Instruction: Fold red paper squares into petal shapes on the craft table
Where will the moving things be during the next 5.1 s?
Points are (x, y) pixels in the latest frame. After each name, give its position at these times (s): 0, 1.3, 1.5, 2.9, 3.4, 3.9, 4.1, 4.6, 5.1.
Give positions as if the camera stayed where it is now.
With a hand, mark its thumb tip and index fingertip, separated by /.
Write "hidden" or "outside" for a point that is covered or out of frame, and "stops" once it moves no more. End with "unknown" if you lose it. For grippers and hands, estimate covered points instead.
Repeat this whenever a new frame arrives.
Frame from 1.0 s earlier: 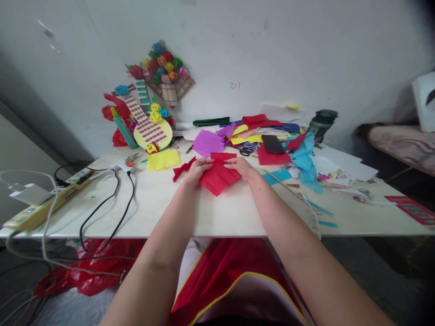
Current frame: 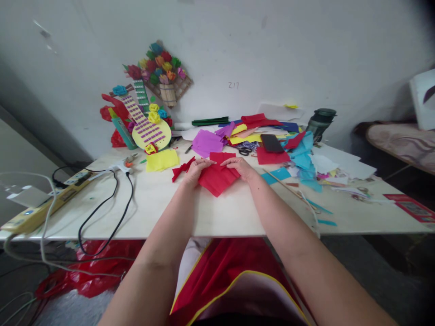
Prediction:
left hand: (211, 164)/(213, 162) (214, 169)/(217, 165) (212, 164)/(216, 164) (209, 156)/(210, 170) (214, 161)/(209, 166) (218, 165)/(212, 165) (219, 167)/(212, 166) (219, 164)/(212, 168) (217, 162)/(212, 168)
right hand: (227, 167)/(222, 165) (221, 164)/(224, 168) (221, 165)/(223, 167) (222, 167)/(223, 169) (231, 150)/(224, 157) (220, 166)/(221, 161) (220, 168)/(222, 162) (220, 171)/(220, 166) (219, 174)/(219, 168)

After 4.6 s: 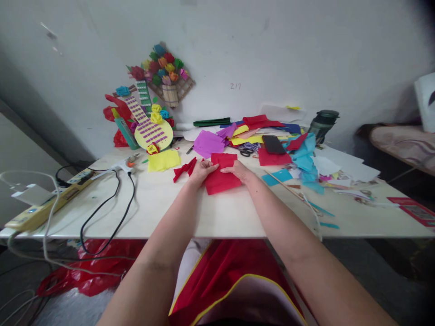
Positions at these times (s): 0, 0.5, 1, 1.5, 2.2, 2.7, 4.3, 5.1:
left hand: (220, 165)/(213, 168) (219, 163)/(214, 169) (218, 162)/(213, 168) (218, 162)/(214, 168) (215, 161)/(212, 166) (214, 161)/(211, 166) (211, 158)/(211, 166) (218, 161)/(215, 167)
right hand: (221, 171)/(222, 167) (220, 174)/(220, 169) (219, 174)/(218, 168) (219, 174)/(219, 168) (220, 166)/(221, 165) (221, 164)/(219, 162) (226, 163)/(219, 167) (221, 162)/(220, 166)

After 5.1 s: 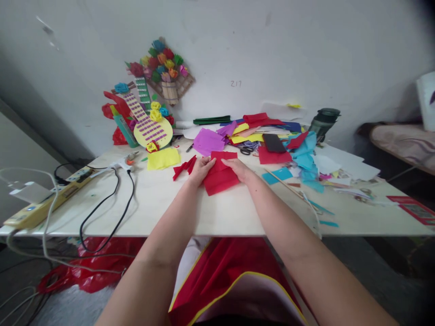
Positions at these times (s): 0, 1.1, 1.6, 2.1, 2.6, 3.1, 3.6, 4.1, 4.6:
left hand: (218, 160)/(215, 165) (219, 160)/(215, 167) (220, 163)/(216, 167) (217, 170)/(217, 165) (220, 168)/(219, 166) (218, 167)/(218, 165) (220, 166)/(221, 164) (221, 169)/(222, 167) (223, 172)/(224, 170)

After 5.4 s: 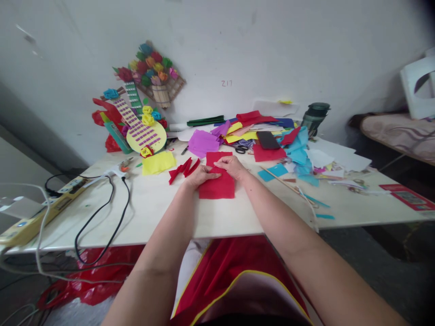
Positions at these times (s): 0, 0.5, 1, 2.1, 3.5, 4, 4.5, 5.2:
left hand: (220, 176)/(221, 175) (216, 168)/(217, 167) (215, 166)/(215, 166) (216, 167)/(212, 174) (219, 175)/(215, 175) (220, 176)/(219, 175) (220, 175)/(218, 177) (215, 167)/(215, 166)
right hand: (214, 163)/(218, 168) (215, 162)/(224, 168) (215, 164)/(223, 168) (216, 162)/(229, 164) (214, 164)/(219, 166) (212, 169)/(216, 169) (215, 158)/(217, 165) (216, 162)/(224, 167)

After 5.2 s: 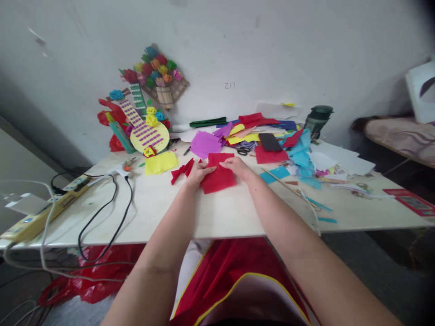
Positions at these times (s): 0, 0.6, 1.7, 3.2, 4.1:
red crepe paper square: (218, 178) (220, 175) (216, 164) (219, 168) (217, 171)
left hand: (217, 168)/(217, 167) (215, 166)/(216, 164) (210, 161)/(209, 160) (211, 159)/(207, 168) (209, 160)/(208, 165)
right hand: (218, 163)/(226, 168) (221, 159)/(224, 163) (219, 161)/(219, 159) (219, 163)/(226, 166) (221, 166)/(215, 162)

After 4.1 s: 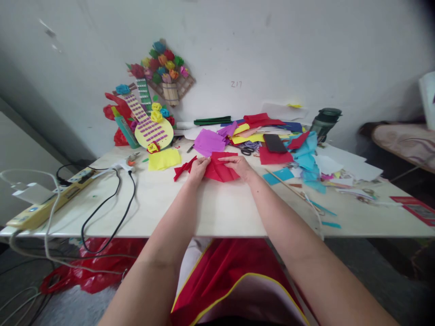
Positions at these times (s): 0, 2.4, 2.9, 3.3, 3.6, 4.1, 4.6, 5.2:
right hand: (225, 165)/(218, 160) (223, 169)/(216, 168) (224, 163)/(222, 167) (220, 163)/(223, 167) (221, 160)/(224, 168) stops

